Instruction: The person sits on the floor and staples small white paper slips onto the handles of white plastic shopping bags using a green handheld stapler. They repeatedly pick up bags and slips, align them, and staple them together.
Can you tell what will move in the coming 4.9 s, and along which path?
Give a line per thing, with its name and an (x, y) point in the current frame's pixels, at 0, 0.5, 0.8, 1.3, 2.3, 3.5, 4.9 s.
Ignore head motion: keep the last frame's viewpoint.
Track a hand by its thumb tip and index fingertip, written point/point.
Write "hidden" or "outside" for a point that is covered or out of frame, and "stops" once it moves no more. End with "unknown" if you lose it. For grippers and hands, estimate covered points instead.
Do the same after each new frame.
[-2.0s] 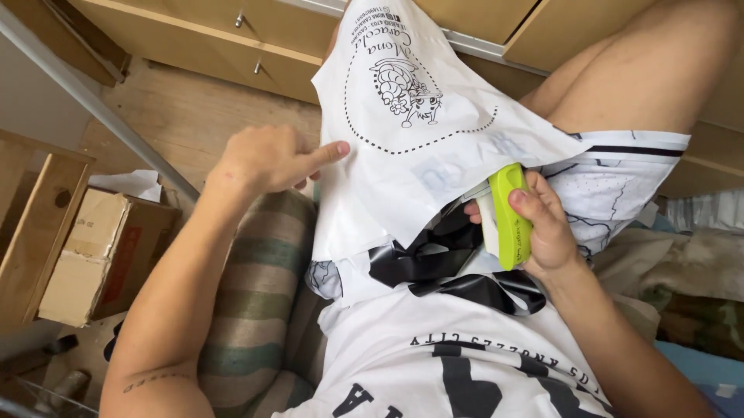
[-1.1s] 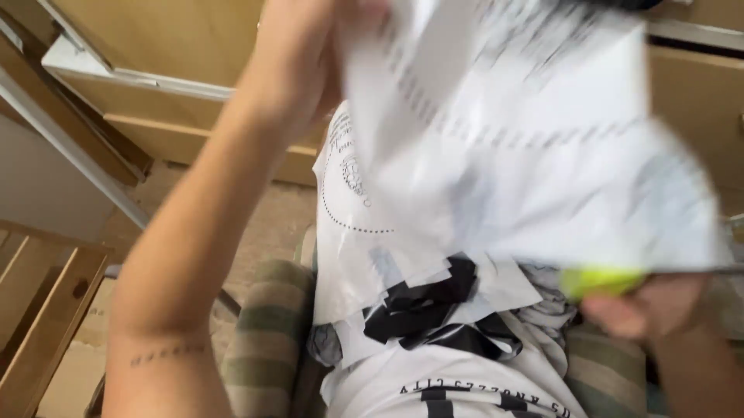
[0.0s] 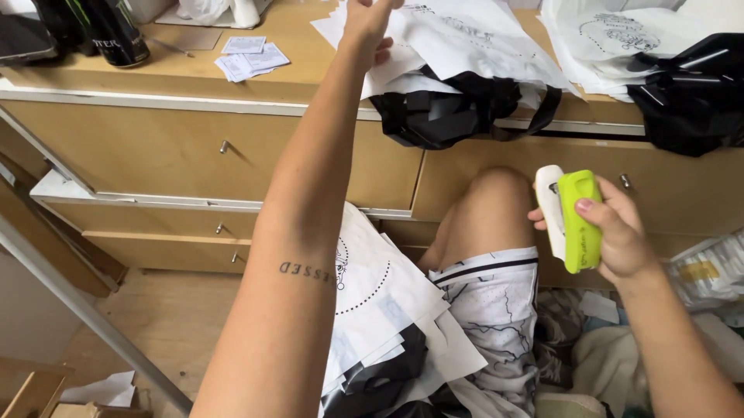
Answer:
green and white stapler: (572, 218) (534, 219) (563, 150) (562, 65) (526, 234) (552, 329) (468, 377)
white printed plastic bag: (465, 44) (467, 45) (466, 43) (454, 28) (439, 40) (439, 40) hidden
small white paper slip: hidden hidden hidden hidden (284, 62) hidden (422, 314)
left hand: outside (472, 91)/(480, 37) (442, 1)/outside (397, 75)/(395, 67) (278, 75)/(272, 56) unknown
right hand: (576, 202)/(557, 186) (538, 198)/(524, 191) (583, 125)/(549, 122) (575, 34)/(557, 41) (524, 215)/(509, 202) (562, 315)/(532, 290) (472, 380)/(444, 319)

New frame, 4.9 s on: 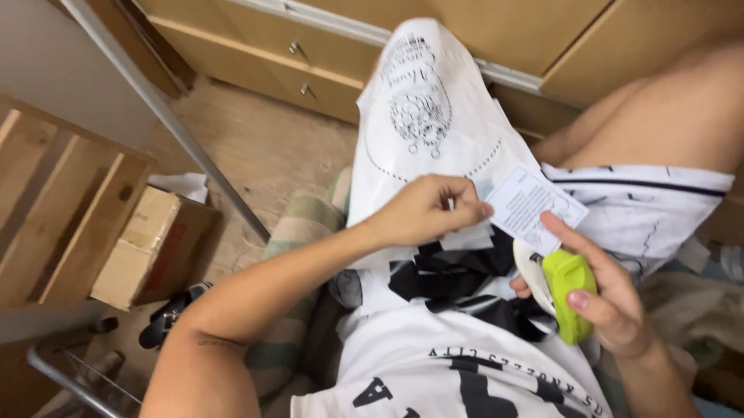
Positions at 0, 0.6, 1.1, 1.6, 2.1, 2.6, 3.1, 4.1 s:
green and white stapler: (560, 290) (577, 308) (568, 310) (567, 310) (564, 288) (532, 279) (555, 288) (549, 268)
white printed plastic bag: (430, 145) (436, 150) (434, 150) (438, 153) (438, 146) (442, 145) (449, 138) (436, 133)
small white paper slip: (535, 208) (529, 230) (516, 237) (506, 240) (512, 219) (515, 212) (510, 219) (492, 208)
left hand: (487, 210)/(461, 221) (443, 229)/(438, 220) (449, 224)/(442, 219) (456, 218)/(457, 220) (464, 211)/(474, 201) (476, 214)/(474, 206) (474, 206)/(471, 208) (468, 215)/(476, 213)
right hand: (570, 297)/(551, 219) (587, 287)/(547, 242) (571, 292)/(535, 247) (563, 293)/(524, 251) (566, 265)/(532, 229) (524, 257)/(510, 210) (558, 259)/(511, 217) (571, 232)/(503, 208)

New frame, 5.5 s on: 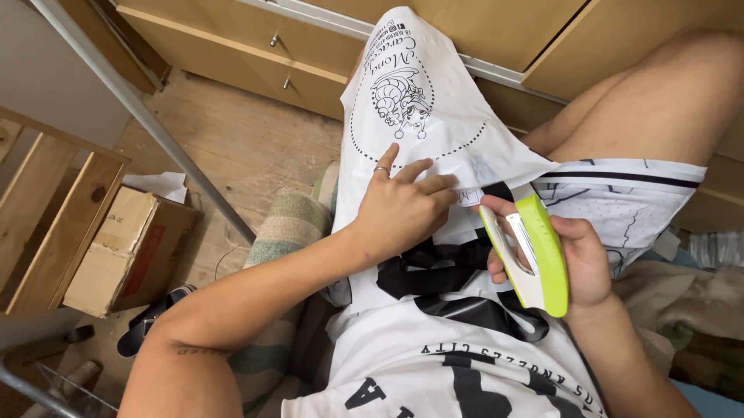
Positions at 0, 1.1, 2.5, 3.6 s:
green and white stapler: (529, 254) (500, 230) (506, 233) (596, 314)
white printed plastic bag: (421, 125) (422, 132) (420, 127) (533, 189)
left hand: (445, 205)/(449, 197) (454, 207)/(463, 198) (475, 211)/(460, 185) (413, 186)/(429, 223)
right hand: (553, 219)/(483, 200) (508, 207)/(507, 208) (507, 190)/(518, 201) (638, 282)/(621, 204)

